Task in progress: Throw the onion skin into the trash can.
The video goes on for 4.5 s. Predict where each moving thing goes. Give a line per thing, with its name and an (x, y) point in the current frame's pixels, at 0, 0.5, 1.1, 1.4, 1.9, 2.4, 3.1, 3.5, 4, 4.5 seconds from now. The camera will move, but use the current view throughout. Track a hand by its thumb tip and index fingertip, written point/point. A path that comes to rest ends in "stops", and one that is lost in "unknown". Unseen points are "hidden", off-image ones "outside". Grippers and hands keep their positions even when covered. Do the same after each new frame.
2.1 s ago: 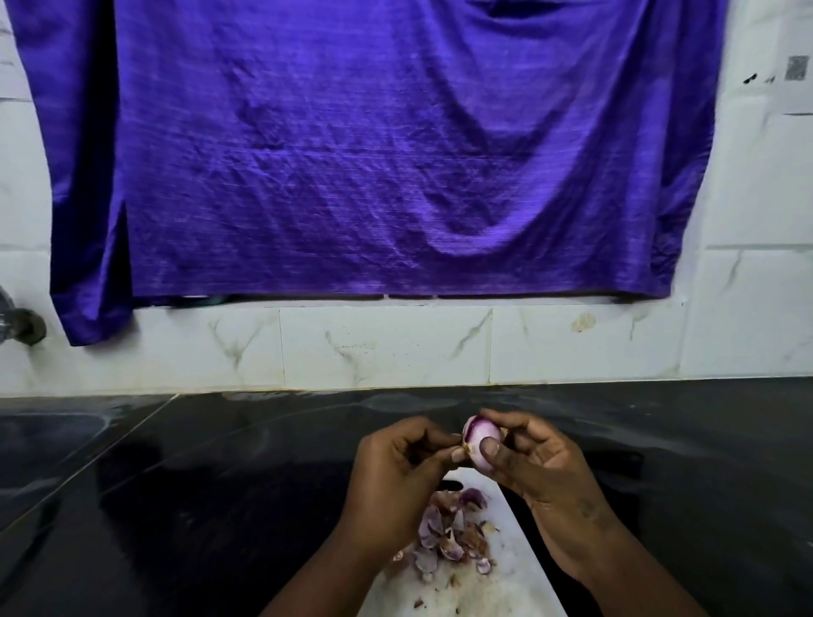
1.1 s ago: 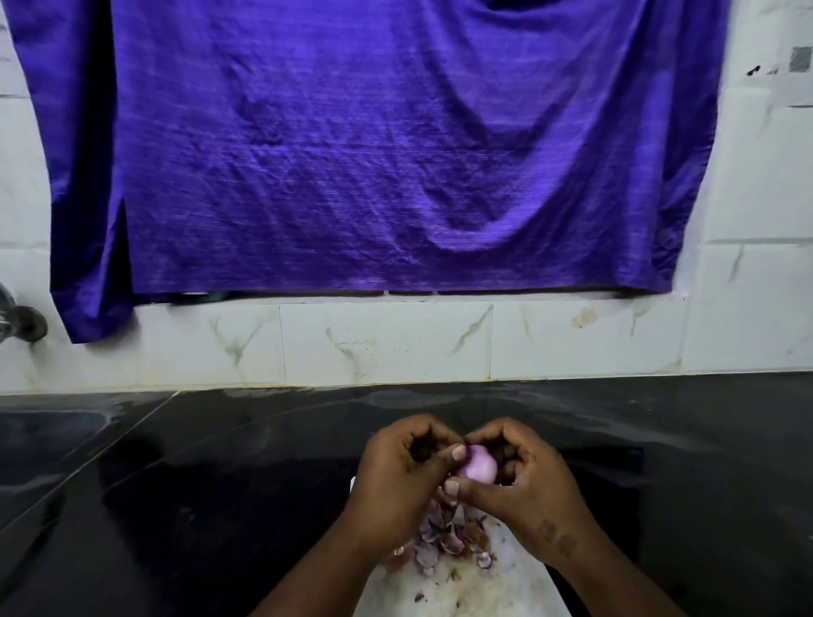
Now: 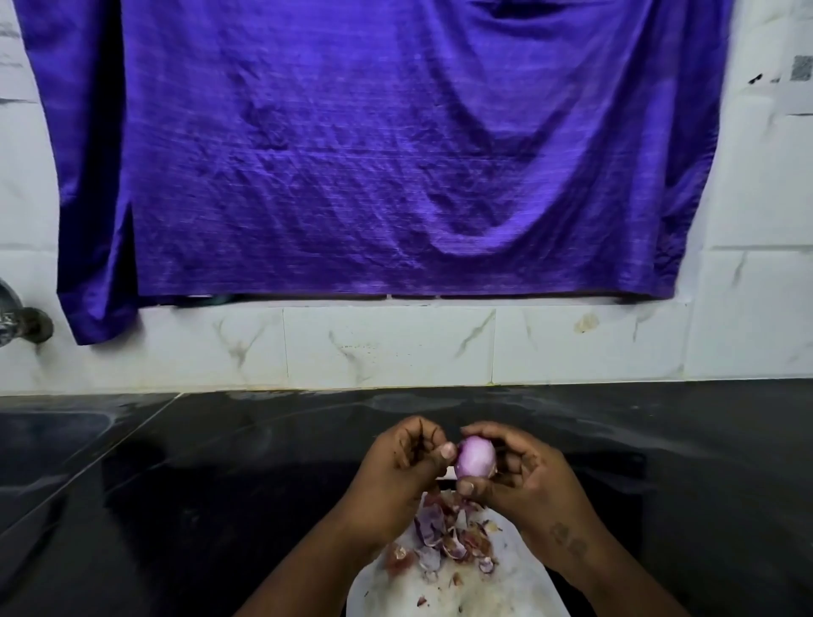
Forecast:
small red onion: (475, 458) (500, 438) (477, 454) (471, 481) (508, 467) (464, 529) (459, 529) (451, 504) (462, 523) (411, 538)
pile of onion skins: (447, 532) (447, 532) (466, 533) (459, 571) (451, 611) outside (457, 610) outside hidden hidden
left hand: (450, 447)/(445, 454) (429, 422)/(432, 433) (463, 443)/(491, 463) (449, 472)/(489, 506) (379, 454)/(419, 466) (428, 497)/(499, 549) outside/(467, 604) outside/(467, 582) outside/(472, 592) (379, 591)/outside
right hand: (459, 495)/(467, 435) (480, 467)/(491, 422) (463, 449)/(458, 449) (453, 477)/(450, 478) (499, 454)/(488, 466) (452, 514)/(447, 526) (447, 548)/(453, 513) (438, 513)/(448, 487) (461, 529)/(465, 504) (418, 539)/(420, 505)

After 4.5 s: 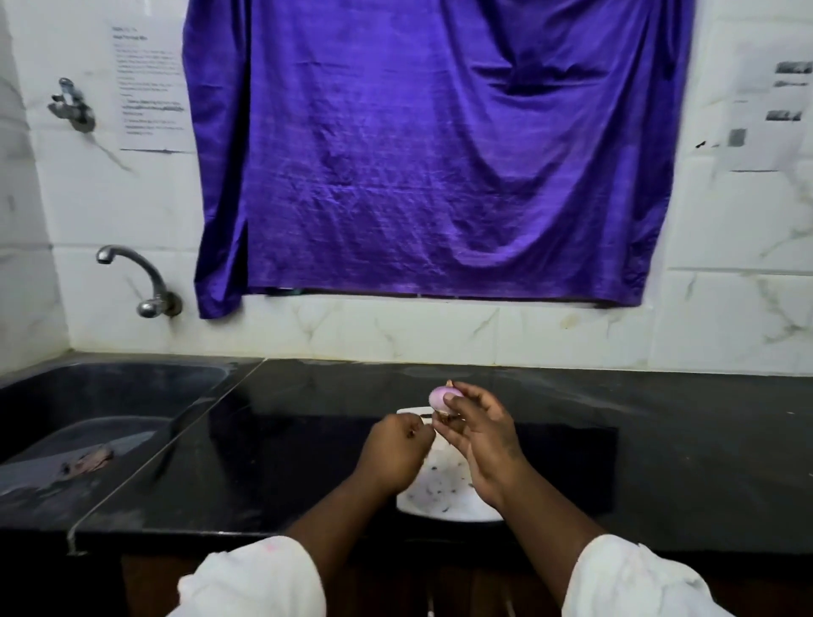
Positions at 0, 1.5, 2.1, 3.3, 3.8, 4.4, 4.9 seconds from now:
small red onion: (445, 399) outside (437, 420) (455, 442) (274, 496) outside outside
left hand: (427, 428)/(417, 454) outside (436, 450)/(413, 391) (470, 576)/(478, 561) (246, 537)/(252, 519) outside outside
right hand: (448, 397)/(449, 387) outside (432, 433)/(428, 407) (446, 444)/(449, 435) (269, 501)/(269, 480) outside outside

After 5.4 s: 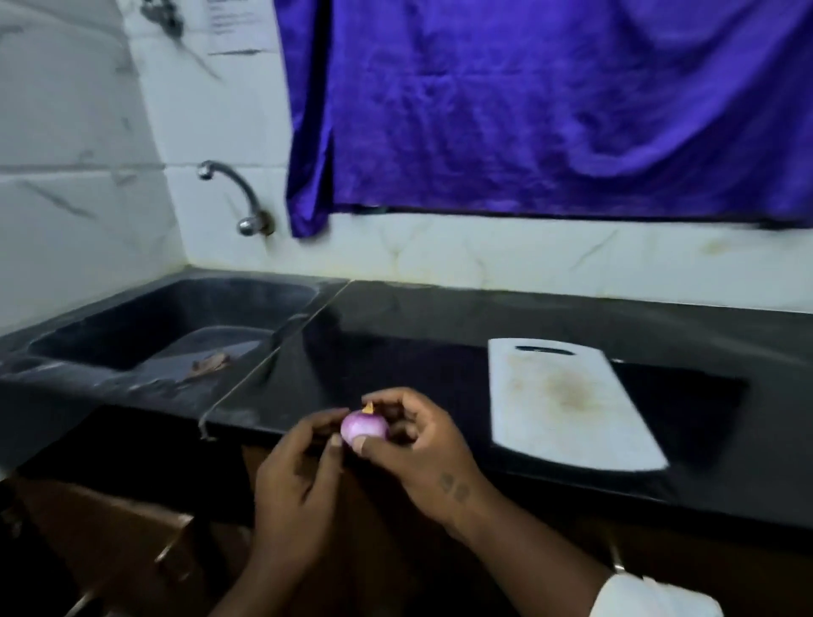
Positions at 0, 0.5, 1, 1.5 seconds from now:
small red onion: (363, 429) (577, 340) (557, 365) (552, 366)
left hand: (339, 441)/(349, 422) (560, 347)/(559, 339) (549, 364)/(542, 359) (542, 367)/(538, 361)
right hand: (355, 445)/(365, 408) (574, 348)/(580, 328) (561, 377)/(563, 357) (557, 377)/(560, 356)

